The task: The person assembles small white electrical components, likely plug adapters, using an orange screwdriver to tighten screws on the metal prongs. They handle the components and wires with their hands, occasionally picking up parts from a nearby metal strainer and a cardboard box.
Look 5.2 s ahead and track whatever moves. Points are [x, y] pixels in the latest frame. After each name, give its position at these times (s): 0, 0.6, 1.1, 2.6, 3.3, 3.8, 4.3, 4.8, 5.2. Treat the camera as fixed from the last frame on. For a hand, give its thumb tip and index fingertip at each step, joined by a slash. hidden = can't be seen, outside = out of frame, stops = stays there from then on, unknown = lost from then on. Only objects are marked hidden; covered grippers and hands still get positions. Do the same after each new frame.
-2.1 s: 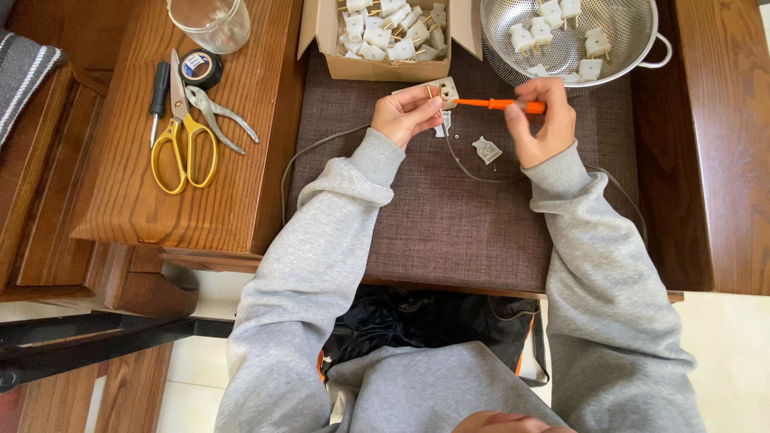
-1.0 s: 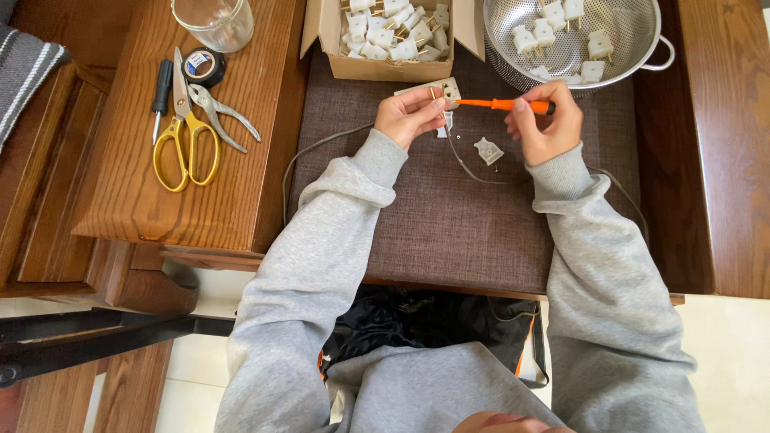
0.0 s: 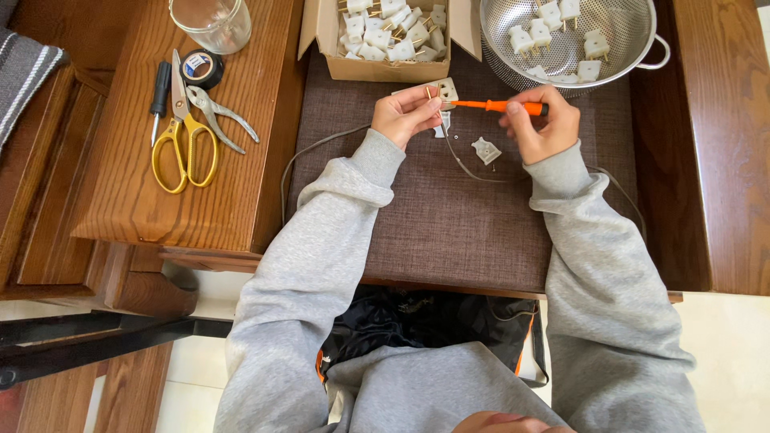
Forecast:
orange screwdriver: [498, 106] [495, 107] [498, 107] [490, 113] [490, 114] [498, 97] [476, 110] stops
gray cord with brass prongs: [443, 126] [441, 125] [442, 125] [441, 126] [442, 126] [442, 121] [459, 136] [457, 125] [459, 130]
left hand: [441, 99]/[438, 87] [442, 98]/[440, 84] [443, 98]/[441, 84] [444, 101]/[442, 88] [443, 98]/[440, 82] [437, 97]/[440, 79] [467, 123]/[469, 103] [451, 108]/[453, 84] [456, 117]/[457, 91]
right hand: [512, 101]/[512, 101] [495, 111]/[501, 100] [498, 110]/[503, 104] [495, 114]/[500, 108] [495, 114]/[496, 110] [507, 109]/[513, 85] [465, 137]/[461, 132] [467, 142]/[457, 146] [469, 145]/[455, 151]

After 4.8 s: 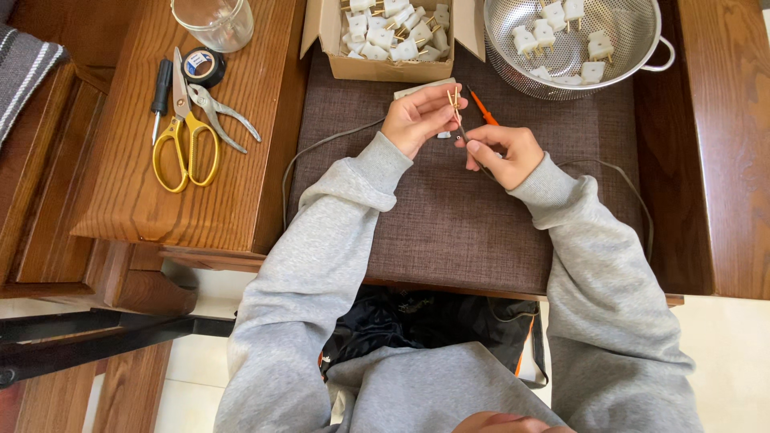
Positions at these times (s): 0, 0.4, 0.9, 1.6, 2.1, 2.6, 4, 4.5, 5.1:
gray cord with brass prongs: [461, 126] [462, 131] [463, 130] [470, 116] [515, 99] [513, 99] [500, 107] [476, 120] [468, 115]
white plug casing half: [486, 155] [486, 155] [486, 155] [486, 155] [486, 155] [486, 155] [467, 121] [463, 123] [453, 109]
left hand: [455, 109]/[457, 85] [460, 118]/[461, 92] [465, 115]/[461, 97] [460, 109]/[463, 104] [445, 137]/[440, 117] [445, 149]/[451, 120] [467, 122]/[471, 107] [471, 117]/[473, 94] [450, 97]/[451, 85]
right hand: [471, 144]/[460, 147] [472, 146]/[458, 152] [468, 143]/[466, 147] [474, 131]/[472, 120] [518, 110]/[510, 102] [516, 100]/[511, 95] [504, 107]/[503, 102] [481, 125]/[482, 120] [471, 129]/[481, 121]

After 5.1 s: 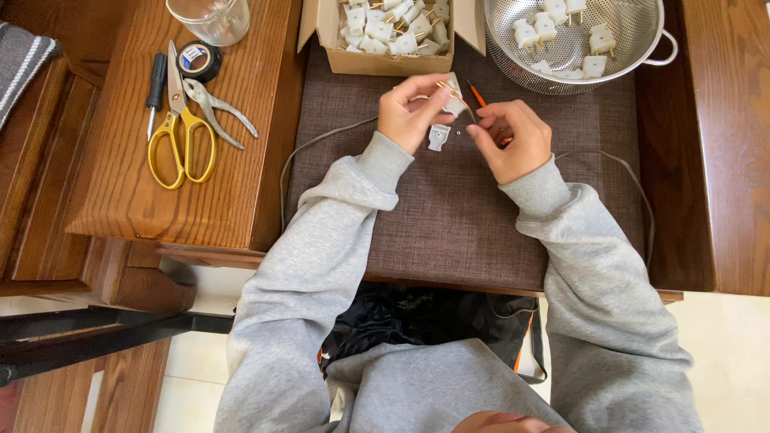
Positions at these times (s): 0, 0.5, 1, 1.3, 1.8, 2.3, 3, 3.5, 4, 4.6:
gray cord with brass prongs: [468, 111] [464, 113] [459, 114] [469, 120] [469, 144] [467, 144] [471, 148] [469, 153] [470, 158] [475, 158]
white plug casing half: [454, 105] [457, 106] [453, 107] [464, 120] [470, 120] [472, 117] [474, 124] [469, 133] stops
left hand: [449, 92]/[450, 80] [460, 103]/[460, 81] [459, 106]/[459, 85] [473, 121]/[479, 98] [476, 120]/[488, 105] [474, 121]/[482, 104] [469, 114]/[475, 103] [470, 120]/[469, 111] [466, 127]/[464, 118] [468, 123]/[473, 109]
right hand: [471, 125]/[481, 116] [478, 125]/[474, 122] [471, 130]/[469, 122] [471, 121]/[477, 117] [484, 115]/[487, 115] [481, 117]/[485, 100] [484, 116]/[480, 109] [476, 124]/[475, 120] [473, 128]/[471, 123] [474, 126]/[474, 116]

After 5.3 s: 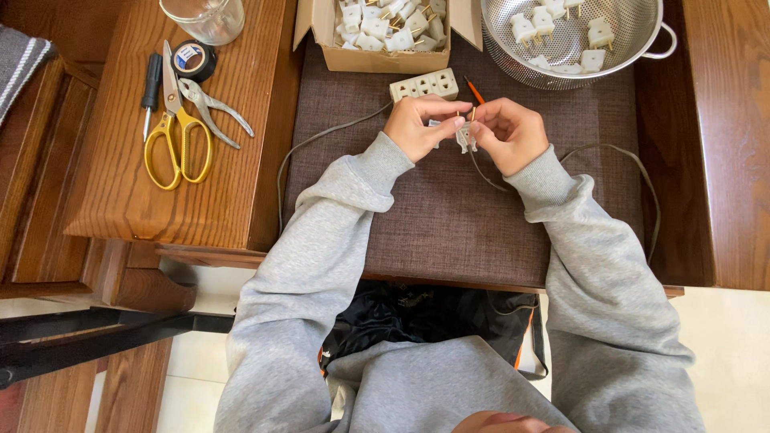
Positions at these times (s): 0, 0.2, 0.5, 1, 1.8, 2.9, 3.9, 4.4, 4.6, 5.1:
gray cord with brass prongs: [473, 156] [472, 157] [474, 156] [474, 157] [468, 123] [478, 154] [465, 129] [469, 127] stops

